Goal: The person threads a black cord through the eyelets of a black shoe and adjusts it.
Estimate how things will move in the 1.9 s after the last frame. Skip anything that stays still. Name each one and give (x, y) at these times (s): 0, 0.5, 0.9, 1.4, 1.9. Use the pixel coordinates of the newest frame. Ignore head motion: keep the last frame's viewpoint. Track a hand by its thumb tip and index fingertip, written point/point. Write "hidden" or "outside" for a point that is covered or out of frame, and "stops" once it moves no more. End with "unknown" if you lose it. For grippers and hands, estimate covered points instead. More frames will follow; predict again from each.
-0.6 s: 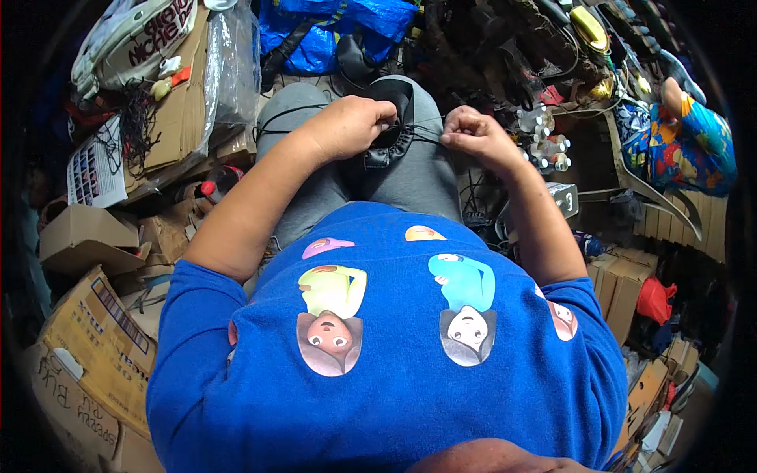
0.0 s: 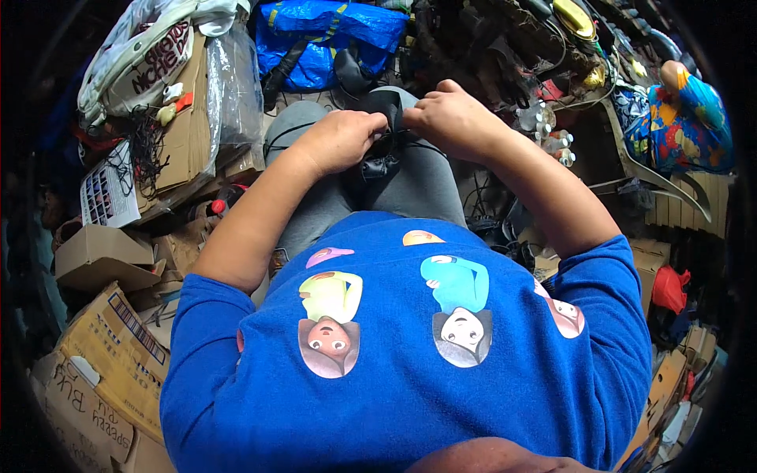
black cord: (399, 128) (378, 133) (407, 148) (386, 138) (393, 132)
left hand: (373, 136)/(377, 130) (253, 160)/(257, 150) (306, 84)/(324, 105) (98, 202)/(97, 196) (349, 150)/(350, 137)
right hand: (421, 127)/(420, 125) (491, 127)/(492, 126) (479, 48)/(459, 52) (594, 171)/(594, 164) (431, 148)/(435, 140)

